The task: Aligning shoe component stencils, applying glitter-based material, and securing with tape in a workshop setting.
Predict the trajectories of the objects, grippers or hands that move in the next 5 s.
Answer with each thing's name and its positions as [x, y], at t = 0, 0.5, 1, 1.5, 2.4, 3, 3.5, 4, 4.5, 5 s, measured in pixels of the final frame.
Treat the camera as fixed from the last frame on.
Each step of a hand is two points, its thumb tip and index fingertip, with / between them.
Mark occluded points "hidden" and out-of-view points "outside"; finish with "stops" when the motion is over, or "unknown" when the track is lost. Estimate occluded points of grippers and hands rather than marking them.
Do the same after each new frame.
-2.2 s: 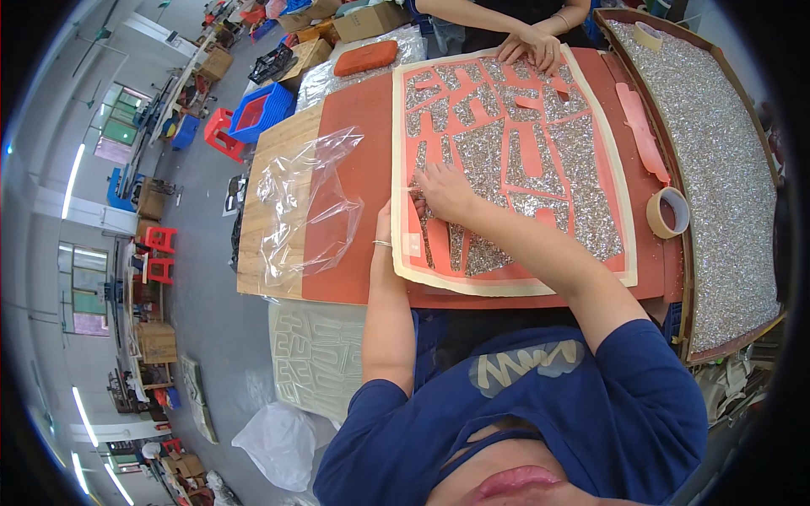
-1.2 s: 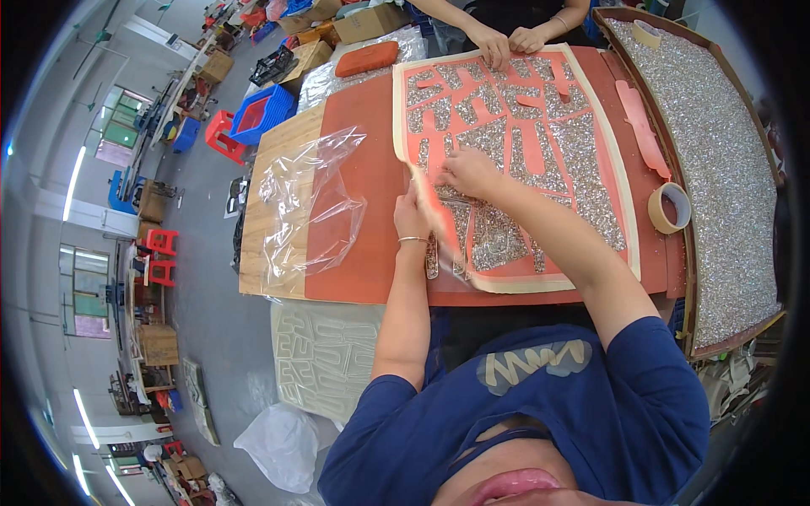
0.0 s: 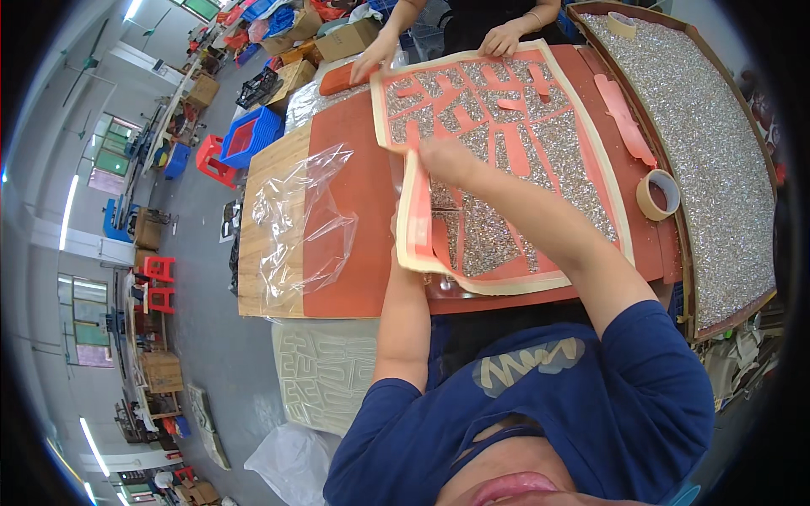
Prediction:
pink cut-out stencil with taped border: [501, 162] [503, 163] [502, 164] [506, 167] [508, 165] [511, 169] [515, 167] [536, 168] [562, 168] [581, 156]
left hand: [407, 189]/[401, 179] [418, 197]/[405, 175] [425, 190]/[412, 186] [449, 249]/[443, 230] [465, 227]/[456, 207] [461, 224]/[452, 210] [492, 212]/[489, 199] [486, 213]/[482, 198] [494, 222]/[485, 203] [505, 227]/[491, 204]
right hand: [426, 163]/[428, 161] [446, 170]/[449, 164] [449, 197]/[450, 186] [471, 278]/[461, 254] [470, 222]/[463, 236] [460, 230]/[459, 243] [489, 201]/[492, 194] [490, 217]/[482, 203] [506, 295]/[502, 251] [590, 202]/[591, 209]

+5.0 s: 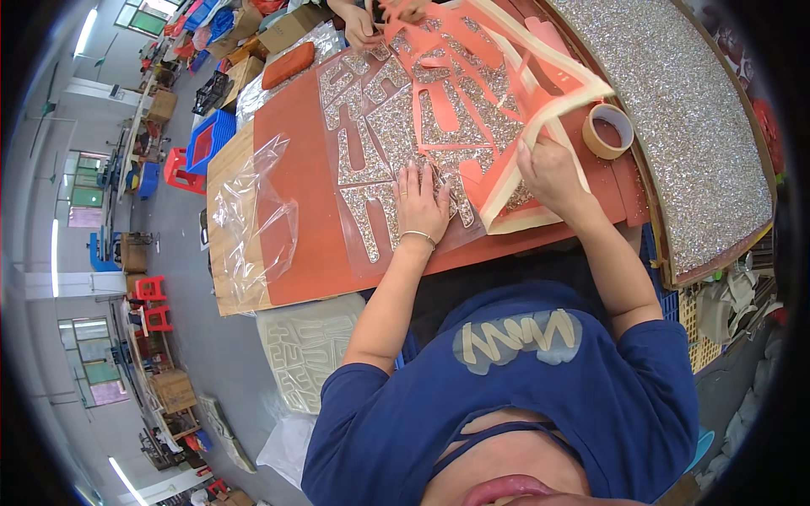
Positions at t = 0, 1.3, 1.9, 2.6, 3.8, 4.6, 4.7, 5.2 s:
pink cut-out stencil with taped border: [504, 101] [479, 107] [474, 135] [496, 91] outside [719, 69] [714, 84] [678, 106]
left hand: [443, 187]/[426, 167] [449, 234]/[462, 224] [451, 255]/[462, 241] [530, 249]/[523, 215] [548, 224]/[539, 193] [538, 204]/[530, 180] [546, 209]/[535, 181] [554, 237]/[535, 195]
right hand: [521, 148]/[525, 155] [437, 224]/[405, 198] [538, 254]/[527, 215] [530, 217]/[519, 193] unknown

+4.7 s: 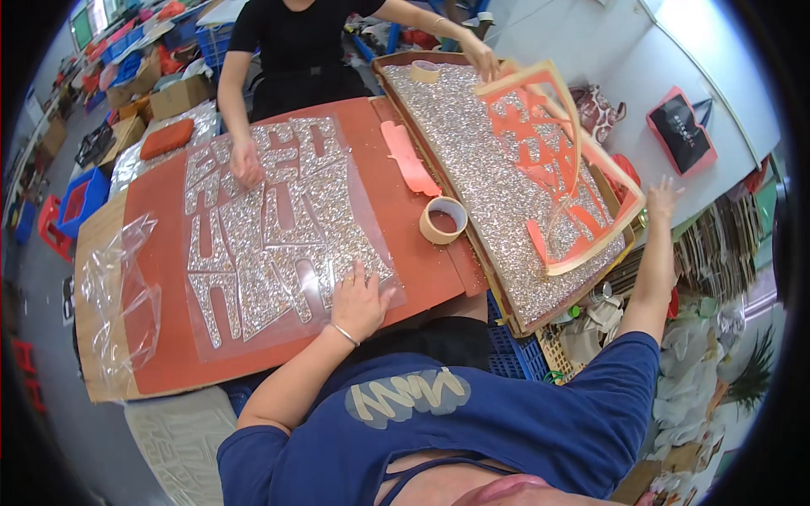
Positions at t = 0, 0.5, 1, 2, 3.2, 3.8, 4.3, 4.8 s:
pink cut-out stencil with taped border: [557, 158] [515, 186] [517, 178] [506, 184] stops
left hand: [387, 294]/[375, 271] [398, 318]/[377, 283] [404, 316]/[382, 279] [273, 339]/[250, 324] [281, 343]/[261, 330] [295, 347]/[276, 326] [292, 340]/[280, 315] [272, 331]/[263, 310]
right hand: [656, 194]/[656, 185] [528, 184]/[532, 179] [480, 198]/[484, 194] [514, 257]/[515, 255] [283, 329]/[271, 321] [329, 305]/[311, 294] [541, 266]/[545, 263] [524, 257]/[527, 252]

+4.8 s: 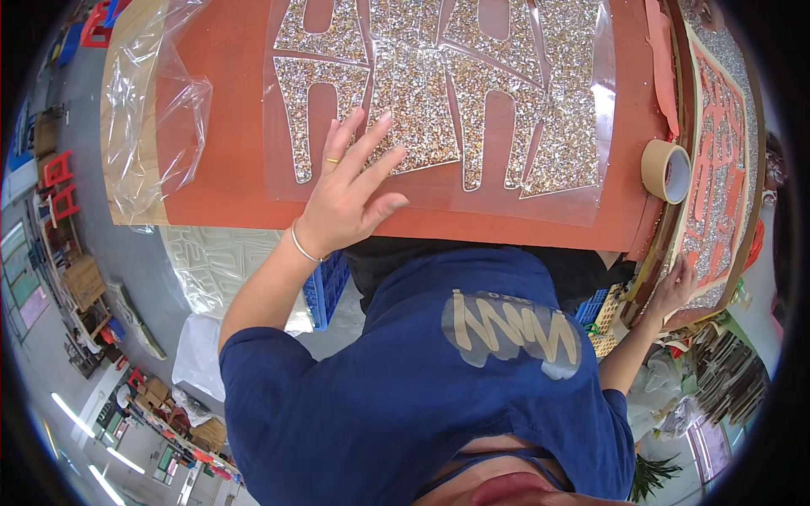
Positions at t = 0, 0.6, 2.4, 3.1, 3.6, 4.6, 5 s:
left hand: [403, 191]/[398, 151] [246, 144]/[261, 142] [464, 221]/[456, 143] [465, 223]/[455, 174] [482, 243]/[473, 177] [504, 233]/[486, 168] [511, 241]/[513, 179]
right hand: [678, 255]/[683, 252] [438, 174]/[421, 160] [665, 265]/[666, 260] [488, 198]/[477, 181] [654, 234]/[662, 224] [515, 191]/[517, 180] [584, 205]/[590, 197]

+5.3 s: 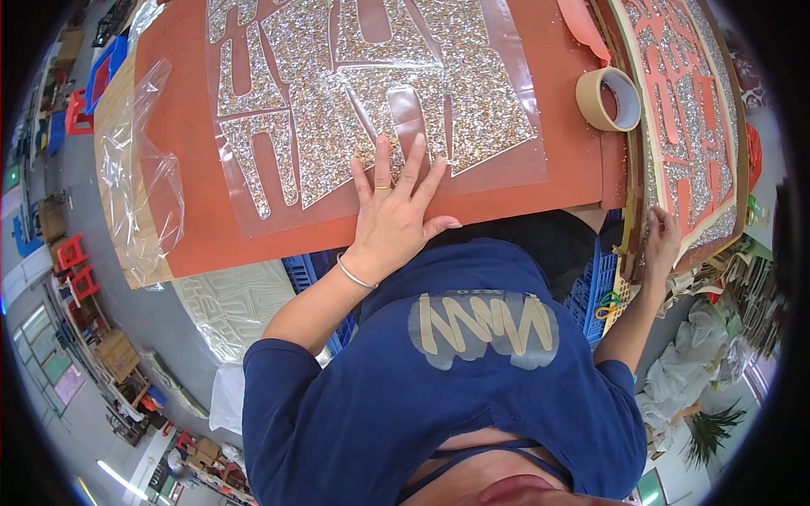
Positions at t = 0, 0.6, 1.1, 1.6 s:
left hand: [454, 226]/[443, 164] [431, 202]/[413, 159] [422, 201]/[408, 155] [498, 228]/[494, 153]
right hand: [656, 212]/[657, 207] [527, 176]/[517, 168] [505, 161]/[490, 148] [618, 164]/[617, 145]

